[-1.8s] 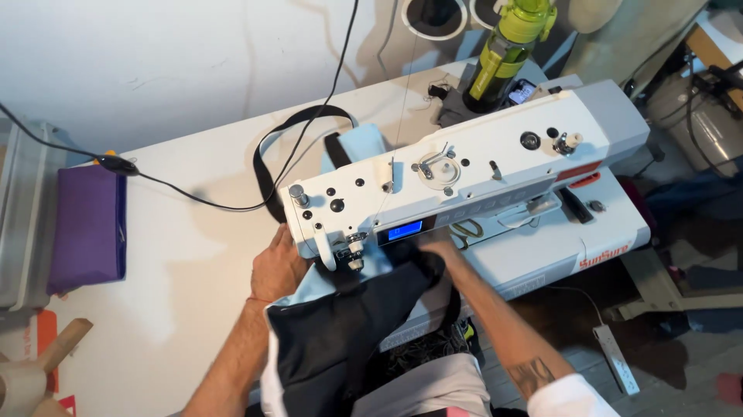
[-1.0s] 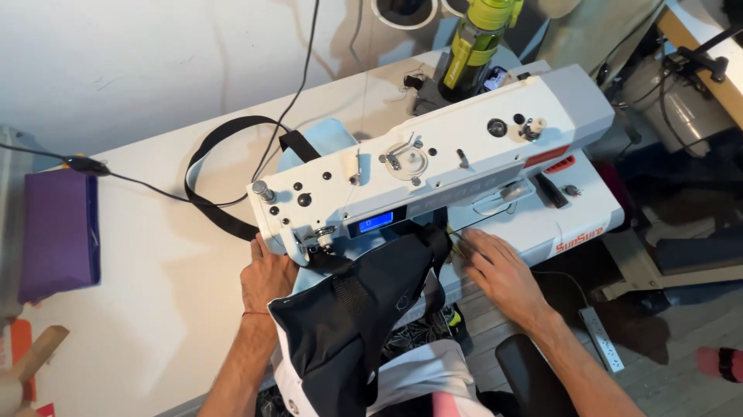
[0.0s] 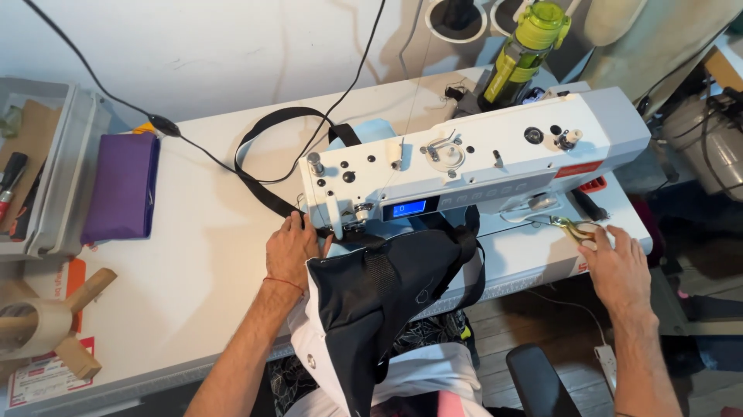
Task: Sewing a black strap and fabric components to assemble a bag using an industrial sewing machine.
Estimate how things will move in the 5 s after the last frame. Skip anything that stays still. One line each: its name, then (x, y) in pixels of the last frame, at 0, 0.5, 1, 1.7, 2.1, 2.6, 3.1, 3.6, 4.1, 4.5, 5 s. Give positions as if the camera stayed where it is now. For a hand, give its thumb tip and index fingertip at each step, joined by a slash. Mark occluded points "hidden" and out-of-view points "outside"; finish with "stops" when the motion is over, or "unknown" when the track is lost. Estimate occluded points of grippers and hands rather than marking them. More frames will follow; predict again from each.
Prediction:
light blue, white and black fabric bag with black straps: (371, 264) (367, 253) (380, 240) (373, 246) (375, 247) (387, 246) (387, 236) (381, 240) stops
left hand: (330, 235)/(304, 223) (330, 266)/(326, 233) (355, 274)/(320, 240) (322, 300)/(316, 268) (325, 299)/(301, 270) (327, 270)/(324, 267) (314, 272)/(308, 265) (335, 271)/(328, 240) (333, 274)/(325, 235) (340, 273)/(326, 236) (338, 271)/(327, 238)
right hand: (581, 250)/(599, 231) (445, 232)/(441, 211) (449, 230)/(448, 211) unknown

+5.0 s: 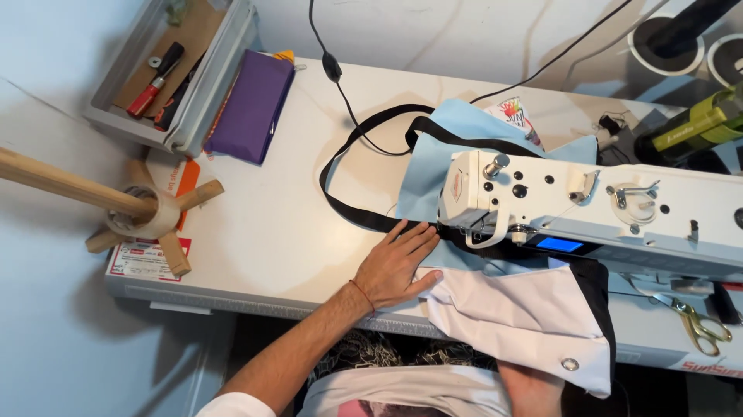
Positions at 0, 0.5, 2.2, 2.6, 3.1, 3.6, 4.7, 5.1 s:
left hand: (440, 275)/(433, 234) (439, 281)/(428, 237) (449, 288)/(436, 236) (425, 281)/(431, 233) (418, 296)/(409, 230) (419, 307)/(427, 231) (422, 301)/(430, 226) (422, 301)/(429, 226)

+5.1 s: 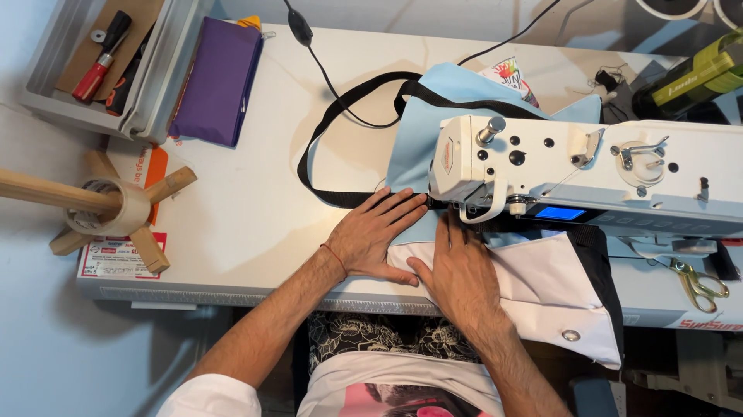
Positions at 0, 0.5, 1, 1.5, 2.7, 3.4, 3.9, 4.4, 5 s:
right hand: (411, 261)/(445, 215) (410, 262)/(446, 216) (425, 282)/(450, 238) (458, 277)/(462, 239) (494, 273)/(495, 259) (439, 266)/(485, 228) (424, 268)/(423, 229) (408, 267)/(443, 216) (399, 258)/(433, 208)

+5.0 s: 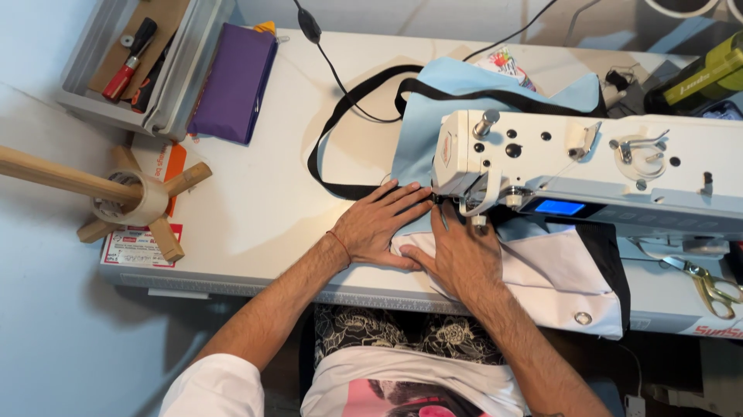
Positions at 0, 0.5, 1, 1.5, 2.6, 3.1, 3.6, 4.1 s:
light blue, white and black fabric bag with black straps: (490, 218) (490, 215) (490, 214) (492, 212) (435, 140) (411, 134) (414, 141) (416, 143)
left hand: (418, 268)/(427, 201) (419, 266)/(425, 198) (420, 262)/(425, 194) (418, 261)/(424, 192) (392, 191)/(385, 180) (401, 243)/(390, 223) (411, 234)/(423, 212) (423, 250)/(426, 216)
right hand: (403, 248)/(438, 201) (408, 247)/(439, 204) (418, 256)/(441, 208) (423, 267)/(443, 214) (510, 225)/(539, 220) (512, 182)/(518, 178) (457, 247)/(461, 227) (441, 265)/(446, 234)

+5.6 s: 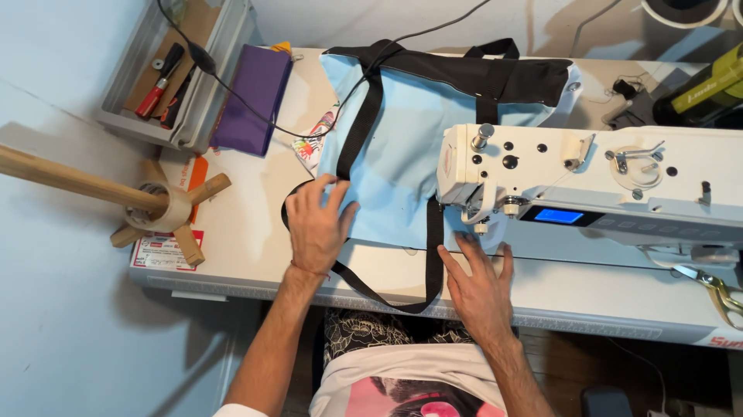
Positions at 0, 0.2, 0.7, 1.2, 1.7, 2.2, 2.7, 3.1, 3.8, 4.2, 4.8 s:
light blue, white and black fabric bag with black straps: (418, 148) (421, 146) (421, 150) (418, 147) (418, 137) (417, 124) (415, 117) (412, 114) stops
left hand: (359, 205)/(345, 185) (416, 224)/(419, 207) (436, 244)/(433, 214) (435, 246)/(432, 214) (436, 239)/(434, 206) (436, 225)/(433, 192) (438, 217)/(435, 183) (440, 219)/(437, 185) (440, 217)/(438, 182) (441, 218)/(439, 181) (438, 212)/(438, 175)
right hand: (450, 275)/(442, 246) (449, 274)/(442, 246) (447, 277)/(445, 255) (456, 283)/(459, 265) (595, 292)/(632, 264) (600, 285)/(650, 252) (598, 285)/(649, 251) (596, 288)/(648, 253) (595, 291)/(639, 259) (594, 286)/(624, 257) (602, 282)/(626, 261)

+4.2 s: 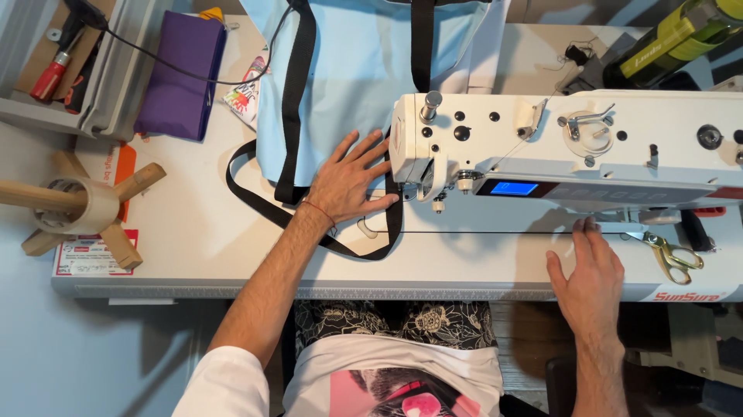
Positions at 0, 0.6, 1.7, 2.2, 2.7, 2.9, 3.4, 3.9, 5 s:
light blue, white and black fabric bag with black straps: (360, 90) (356, 89) (359, 88) (359, 86) (329, 84) (328, 77) (326, 85) (319, 83) (326, 76)
gold-handled scissors: (661, 247) (661, 247) (661, 247) (661, 247) (661, 247) (661, 247) (643, 247) (641, 256) (420, 307)
left hand: (398, 199)/(394, 160) (395, 194)/(393, 155) (395, 196)/(392, 161) (394, 197)/(394, 160) (379, 195)/(378, 151) (392, 192)/(377, 161) (343, 199)/(340, 191) (360, 192)/(348, 193) (379, 195)/(362, 180)

